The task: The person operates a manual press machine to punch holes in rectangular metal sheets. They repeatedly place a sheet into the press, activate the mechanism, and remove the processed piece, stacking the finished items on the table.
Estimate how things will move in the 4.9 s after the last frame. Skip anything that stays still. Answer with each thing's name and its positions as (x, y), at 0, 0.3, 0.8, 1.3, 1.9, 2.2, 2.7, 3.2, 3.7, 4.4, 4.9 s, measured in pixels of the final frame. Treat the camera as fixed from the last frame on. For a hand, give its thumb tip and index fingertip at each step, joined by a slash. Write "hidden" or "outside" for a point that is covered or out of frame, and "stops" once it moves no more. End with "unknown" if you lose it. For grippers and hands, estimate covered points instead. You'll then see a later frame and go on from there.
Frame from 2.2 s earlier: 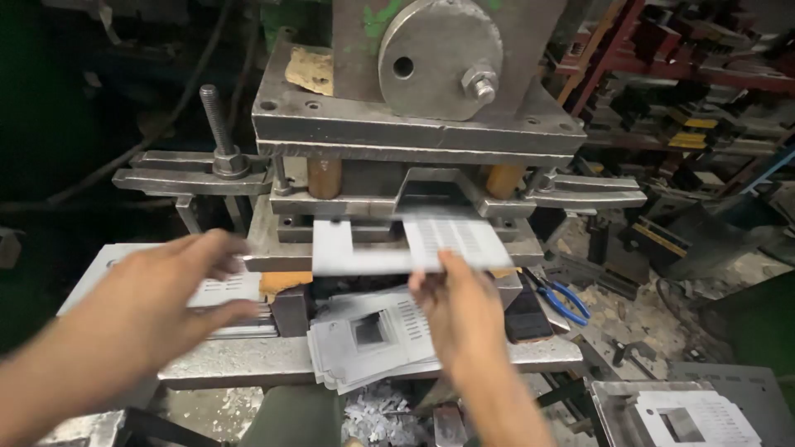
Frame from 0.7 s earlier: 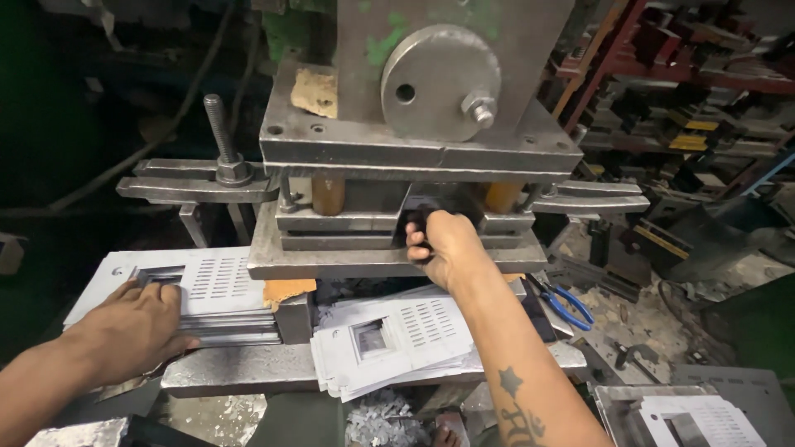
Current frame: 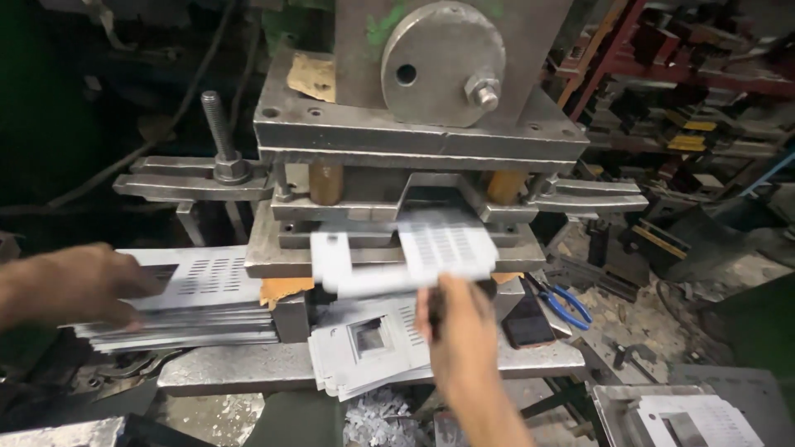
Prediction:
white slotted metal sheet: (404, 255) (408, 336) (393, 342) (393, 342) (393, 342) (393, 342) (393, 342) (393, 342) (393, 342) hidden hidden
white slotted metal sheet: (168, 277) (138, 293) (353, 333) (433, 205) (431, 206) (428, 202) (427, 200) (423, 207) (413, 222) (395, 330) (389, 344)
white slotted metal sheet: hidden hidden (184, 282) (184, 282) (189, 287) (189, 286) (185, 287) (180, 285) (176, 284) (289, 288) (404, 292)
left hand: (142, 327)/(157, 294) (51, 358)/(83, 314) (322, 409)/(320, 363) (213, 317)/(189, 271) (163, 332)/(181, 279) (160, 326)/(181, 280) (158, 327)/(178, 282) (156, 328)/(171, 284) (149, 324)/(172, 277) unknown
right hand: (448, 276)/(436, 283) (446, 362)/(437, 370) (387, 356)/(376, 345) (453, 238)/(442, 241) (440, 226)/(428, 218) (434, 233)/(425, 220) (429, 233)/(417, 223) (426, 233)/(417, 221) (431, 234)/(427, 240) (423, 364)/(414, 379) (424, 324)/(420, 310)

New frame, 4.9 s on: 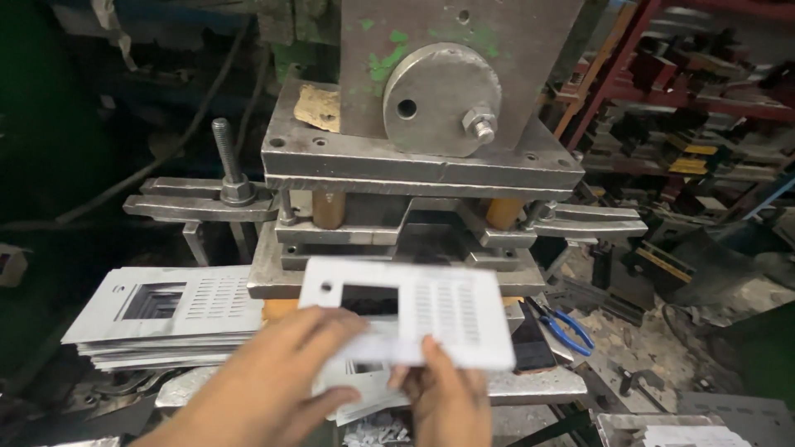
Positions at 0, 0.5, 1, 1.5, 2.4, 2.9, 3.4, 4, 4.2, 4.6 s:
white slotted metal sheet: (404, 313) (433, 228) (428, 223) (428, 223) (424, 228) (400, 360) (395, 357) stops
white slotted metal sheet: (178, 302) (178, 302) (178, 302) (178, 302) (192, 306) (155, 330) (343, 357) (434, 231) (424, 221) (428, 221)
left hand: (348, 400)/(357, 336) (210, 357)/(188, 302) (197, 374)/(186, 303) (172, 366)/(194, 292) (152, 338)/(198, 292) (101, 376)/(147, 332) (322, 429)/(331, 394) (199, 347)/(190, 318) (177, 351)/(170, 316) (174, 346)/(177, 304)
right hand: (424, 344)/(420, 330) (428, 258)/(416, 262) (436, 251)/(424, 239) (432, 251)/(421, 246) (431, 246)/(422, 240) (436, 391)/(426, 396) unknown

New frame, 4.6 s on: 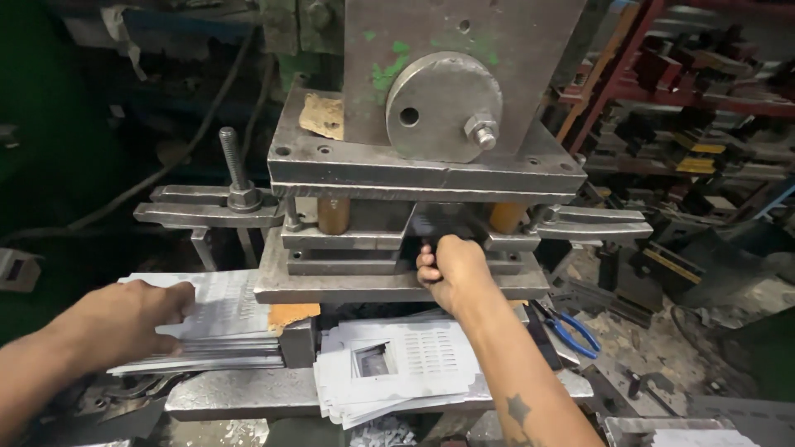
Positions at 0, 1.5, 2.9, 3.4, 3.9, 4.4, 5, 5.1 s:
white slotted metal sheet: (429, 223) (433, 226) (405, 362) stops
white slotted metal sheet: (195, 308) (206, 305) (224, 364) (422, 283) (444, 232) (436, 224) stops
white slotted metal sheet: hidden hidden (212, 296) (212, 296) (212, 296) (211, 310) (215, 305) (215, 311)
left hand: (177, 351)/(180, 309) (178, 351)/(180, 309) (169, 419)/(202, 389) (265, 363)/(260, 322) (166, 361)/(181, 317) (168, 360)/(181, 315) (170, 361)/(183, 319) (174, 361)/(186, 319)

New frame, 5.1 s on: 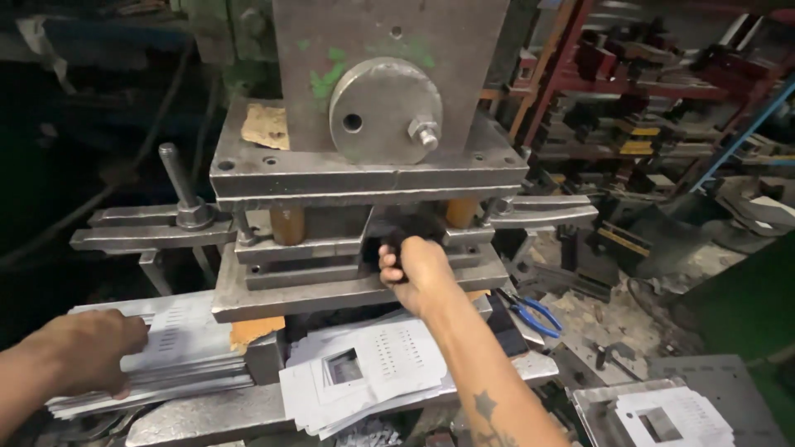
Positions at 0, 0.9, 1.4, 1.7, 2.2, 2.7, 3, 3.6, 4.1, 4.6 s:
white slotted metal sheet: (391, 225) (389, 220) (386, 229) (388, 225) (371, 357) (366, 360) stops
white slotted metal sheet: (152, 332) (150, 327) (153, 324) (149, 325) (119, 359) (330, 368) (373, 257) (394, 222) stops
left hand: (123, 389)/(136, 344) (119, 386)/(134, 338) (123, 386)/(136, 336) (120, 385)/(133, 339) (27, 439)/(66, 386) outside/(283, 410) (217, 364)/(205, 314) (145, 375)/(125, 354) (143, 381)/(131, 351) (143, 382)/(130, 348)
right hand: (398, 251)/(388, 240) (389, 251)/(379, 245) (393, 248)/(379, 242) (398, 243)/(392, 246) (411, 379)/(401, 389) (381, 382)/(373, 367) (411, 263)/(403, 267) (395, 243)/(381, 243) (390, 252)/(380, 243) (390, 253)/(380, 245)

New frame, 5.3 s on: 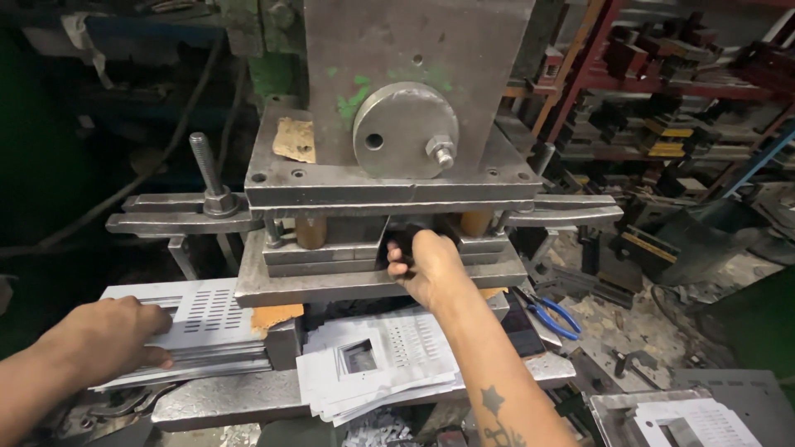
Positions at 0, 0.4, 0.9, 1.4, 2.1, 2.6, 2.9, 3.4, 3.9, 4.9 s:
white slotted metal sheet: (405, 225) (390, 262) (383, 353) stops
white slotted metal sheet: (176, 315) (174, 315) (130, 354) (329, 374) (414, 227) (408, 218) (405, 217) (412, 218) (413, 218) (408, 222)
left hand: (171, 361)/(156, 332) (154, 361)/(151, 331) (77, 410)/(94, 368) (279, 430)/(292, 386) (171, 372)/(154, 326) (171, 361)/(158, 325) (170, 361)/(158, 330) (173, 366)/(160, 333) (174, 365)/(161, 339) (167, 366)/(165, 335)
right hand: (408, 241)/(397, 232) (430, 279)/(420, 285) (417, 381)/(407, 400) (370, 376)/(376, 361) (420, 255)/(407, 259) (419, 240)/(406, 233) (418, 245)/(411, 235) (412, 248)/(401, 238) (411, 247)/(400, 243) (413, 240)/(404, 230)

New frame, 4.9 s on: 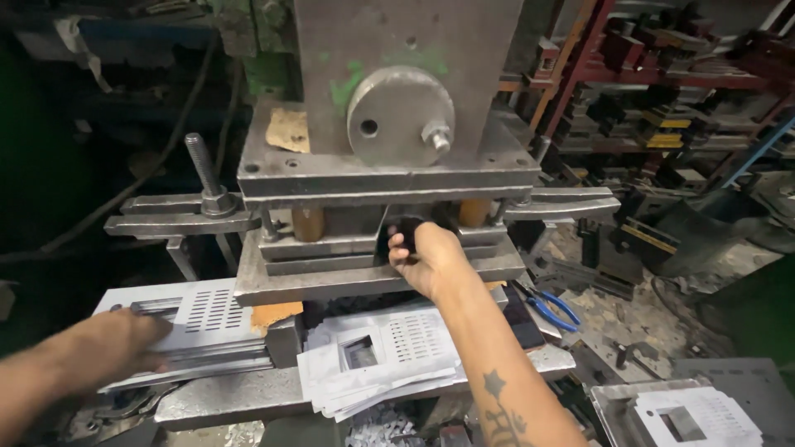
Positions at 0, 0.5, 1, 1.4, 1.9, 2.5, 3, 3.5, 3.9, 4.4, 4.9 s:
white slotted metal sheet: (402, 216) (385, 345) (379, 349) (379, 349) (379, 349) (379, 349) (379, 349) (379, 349) (379, 349) hidden hidden
white slotted metal sheet: (176, 315) (132, 353) (330, 367) (399, 238) (411, 210) (410, 211) (409, 212) (403, 220) (389, 240) (382, 350) (425, 335)
white slotted metal sheet: hidden (170, 312) (170, 312) (170, 312) (170, 312) (170, 312) (170, 312) (173, 311) (166, 310) (128, 329) (303, 374)
left hand: (167, 364)/(164, 334) (43, 439)/(63, 391) (291, 422)/(295, 390) (221, 348)/(194, 312) (171, 378)/(161, 333) (159, 363)/(154, 351) (156, 361)/(153, 346) (154, 360)/(156, 342) (152, 362)/(157, 335) (86, 395)/(99, 359) (259, 432)/(279, 412)
right hand: (408, 234)/(399, 225) (429, 369)/(421, 376) (378, 386)/(371, 377) (434, 256)/(426, 262) (406, 235)/(391, 234) (407, 243)/(396, 232) (406, 242)/(396, 234) (405, 241)/(396, 229) (419, 250)/(412, 251) (420, 372)/(410, 384) (352, 383)/(357, 359)

